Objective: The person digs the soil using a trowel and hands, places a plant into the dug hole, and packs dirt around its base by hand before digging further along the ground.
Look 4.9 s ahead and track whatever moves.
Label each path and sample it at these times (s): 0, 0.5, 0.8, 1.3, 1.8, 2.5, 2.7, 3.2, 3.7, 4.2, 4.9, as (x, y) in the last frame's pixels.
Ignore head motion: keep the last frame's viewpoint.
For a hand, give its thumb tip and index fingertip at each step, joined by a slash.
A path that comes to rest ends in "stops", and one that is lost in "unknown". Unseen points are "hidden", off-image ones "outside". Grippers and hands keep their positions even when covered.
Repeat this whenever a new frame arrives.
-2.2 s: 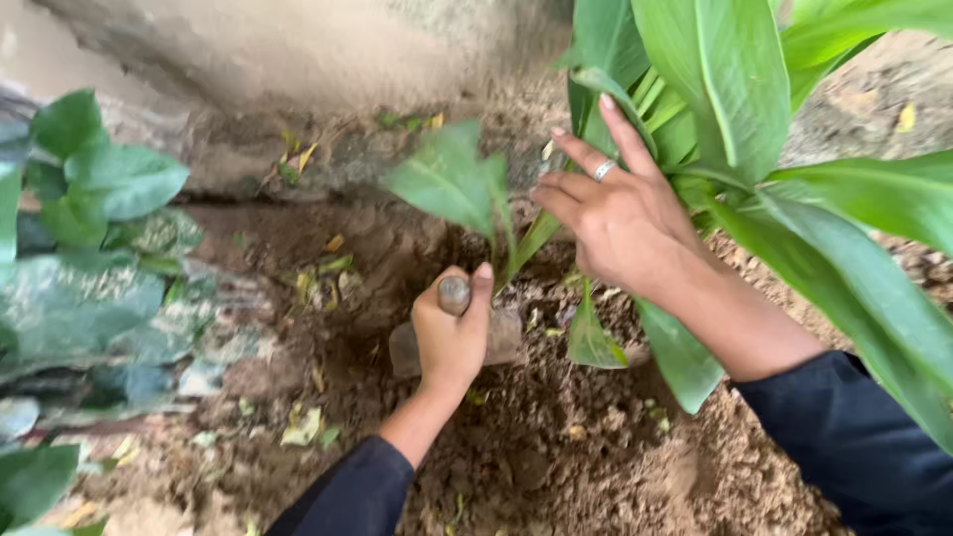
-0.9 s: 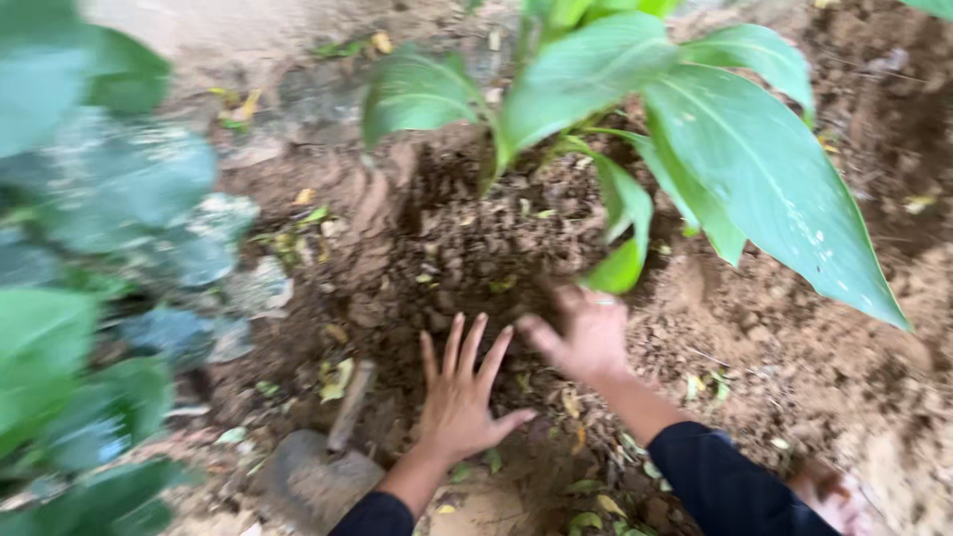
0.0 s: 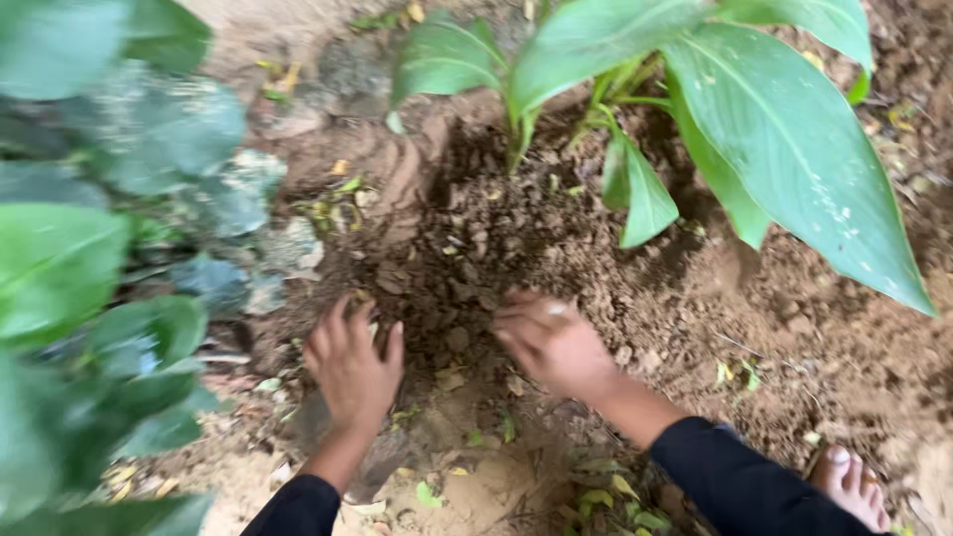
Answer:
metal trowel with wooden handle: (354, 444) (586, 263) (833, 311) (748, 315) (810, 314) (689, 321) (699, 263) (716, 275) (747, 309) (718, 290) (595, 291)
left hand: (406, 330)/(378, 311) (598, 277)/(553, 268) (689, 318)/(661, 280) (644, 397)/(630, 308) (620, 375)/(604, 305) (609, 417)/(571, 337) (568, 365)/(539, 305) (551, 352)/(548, 295) (550, 351)/(547, 294) (561, 357)/(547, 299) (480, 352)/(458, 313)
right hand: (497, 334)/(493, 322) (541, 334)/(546, 287) (817, 258)/(822, 263) (765, 293)/(762, 294) outside/(892, 262) (661, 286)/(636, 314) (699, 225)/(688, 250) (772, 239)/(750, 249) (731, 235)/(708, 246) (707, 257)/(669, 292) (596, 242)/(579, 287)

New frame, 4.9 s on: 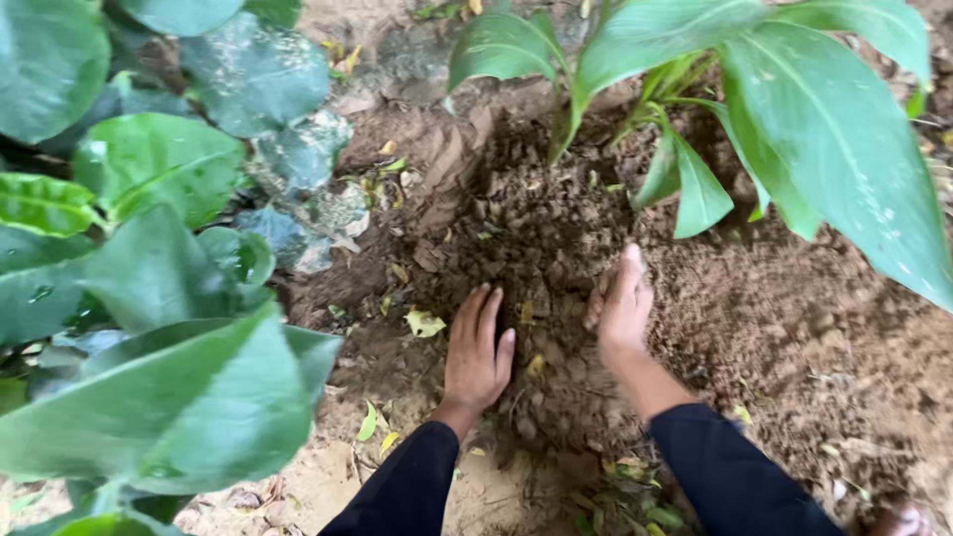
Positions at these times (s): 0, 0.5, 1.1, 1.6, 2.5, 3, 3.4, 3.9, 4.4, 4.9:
metal trowel with wooden handle: (625, 280) (616, 301) (487, 301) (365, 302) (693, 310) (814, 421) stops
left hand: (508, 330)/(495, 291) (436, 324)/(434, 293) (421, 377)/(361, 361) (420, 399)/(351, 366) (504, 374)/(494, 304) (551, 340)/(576, 283) (572, 262)/(572, 238) (557, 206)/(542, 187) (595, 215)/(596, 229) (661, 283)/(656, 268)
right hand: (637, 249)/(612, 289) (547, 249)/(541, 278) (401, 236)/(397, 256) (376, 239)/(385, 272) (539, 342)/(574, 325) (613, 336)/(645, 262) (623, 302)/(612, 237) (637, 325)/(684, 281) (682, 337)/(750, 340) (671, 327)/(701, 319)

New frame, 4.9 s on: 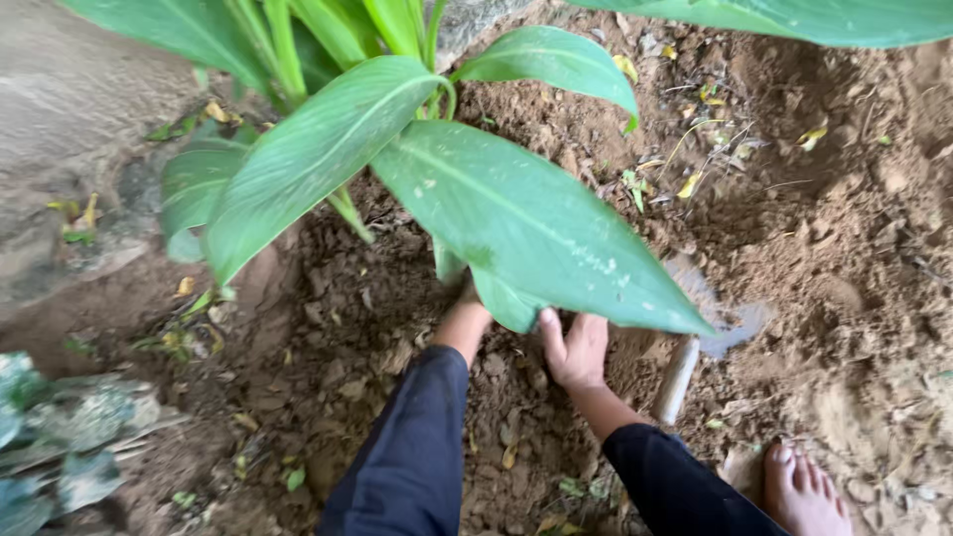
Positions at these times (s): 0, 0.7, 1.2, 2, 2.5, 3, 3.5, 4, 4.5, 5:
left hand: (523, 257)/(516, 239) (401, 448)/(395, 406) outside/(464, 466) (398, 498)/(389, 449) outside outside outside (452, 518)/(464, 478) (473, 384)/(426, 333) (453, 404)/(406, 371)
right hand: (541, 314)/(566, 288) (537, 469)/(575, 395) (432, 419)/(443, 365) (365, 353)/(396, 318) (267, 448)/(299, 365) (320, 386)/(353, 344) (366, 484)/(350, 392) (462, 442)/(441, 375) (502, 487)/(485, 376) (446, 309)/(485, 287)

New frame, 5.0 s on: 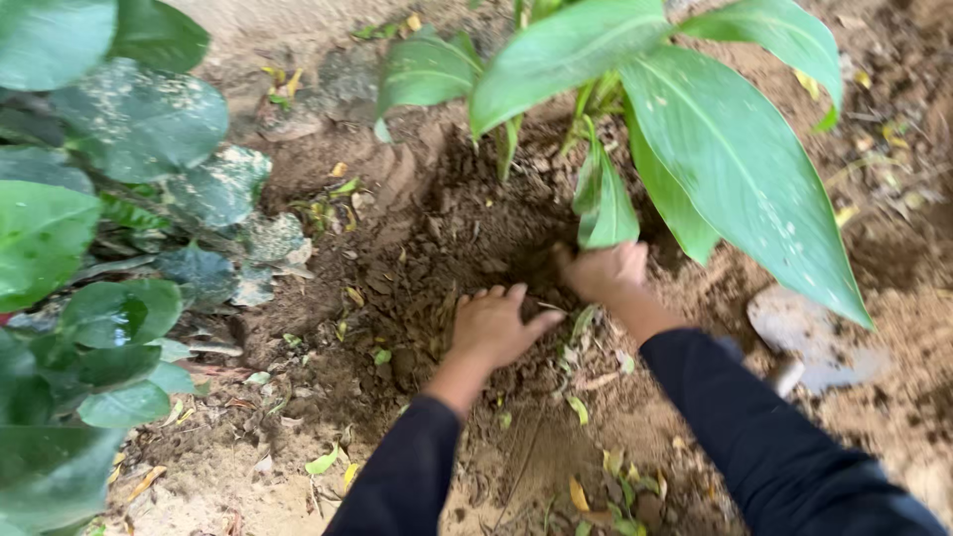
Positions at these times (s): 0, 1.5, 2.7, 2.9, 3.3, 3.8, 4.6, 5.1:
left hand: (559, 311)/(520, 284) (399, 327)/(411, 290) (388, 276)/(389, 288) (442, 242)/(408, 200) (465, 241)/(450, 188) (455, 254)/(460, 228) (466, 276)/(452, 238) (575, 297)/(556, 266)
right hand: (562, 254)/(595, 252) (440, 294)/(438, 266) (427, 295)/(421, 255) (490, 256)/(498, 205) (508, 226)/(497, 185) (524, 256)/(496, 227) (563, 280)/(552, 263) (599, 281)/(605, 256)

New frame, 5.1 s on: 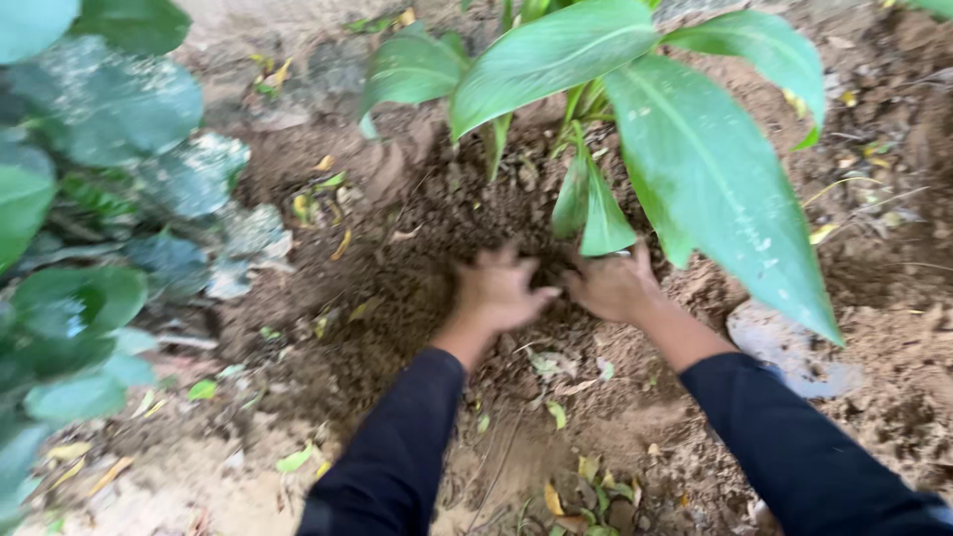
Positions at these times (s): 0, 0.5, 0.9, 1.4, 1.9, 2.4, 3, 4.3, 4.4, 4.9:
left hand: (547, 293)/(528, 262) (434, 324)/(427, 307) (370, 301)/(357, 294) (319, 357)/(306, 358) (438, 412)/(421, 424) (582, 351)/(589, 354) (682, 459)/(666, 400) (516, 422)/(527, 393) (493, 447)/(504, 418) (366, 439)/(376, 405)
right hand: (569, 276)/(575, 252) (432, 312)/(439, 283) (458, 353)/(472, 307) (506, 359)/(524, 335) (530, 435)/(562, 369) (623, 356)/(627, 359) (673, 363)/(665, 287) (560, 426)/(560, 369) (557, 407)/(568, 346) (472, 358)/(439, 322)

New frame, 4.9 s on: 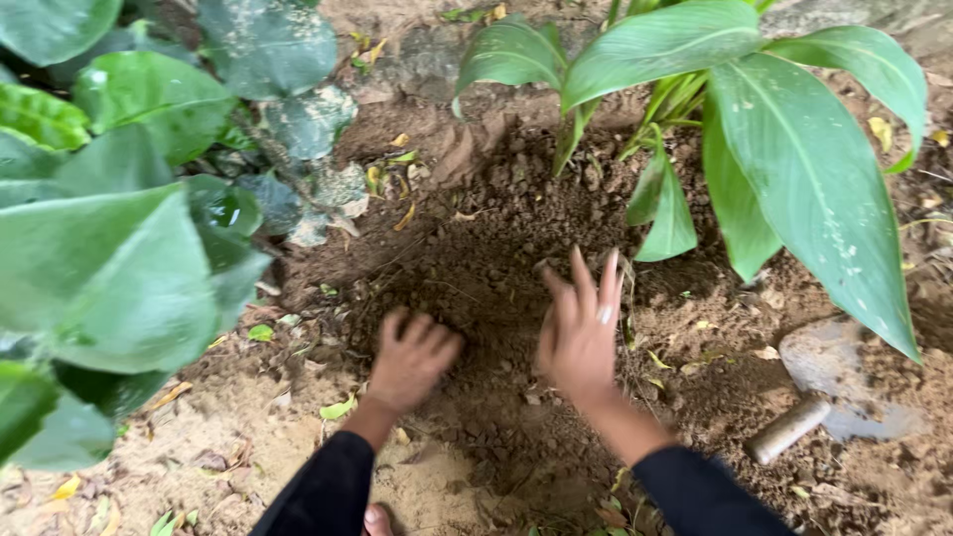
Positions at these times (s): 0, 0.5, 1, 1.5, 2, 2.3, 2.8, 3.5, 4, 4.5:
left hand: (438, 371)/(455, 343) (388, 298)/(351, 302) (421, 258)/(388, 243) (428, 214)/(418, 196) (466, 314)/(414, 297) (595, 386)/(563, 328) (481, 365)/(514, 362) (454, 225)/(438, 203) (435, 237)/(424, 228) (452, 235)/(433, 232)
right hand: (569, 308)/(555, 266) (466, 278)/(482, 266) (438, 262)/(439, 242) (460, 242)/(459, 228) (527, 286)/(533, 264) (565, 285)/(563, 271) (573, 290)/(573, 273) (534, 228)/(555, 192) (547, 234)/(579, 190) (550, 237)/(549, 210)

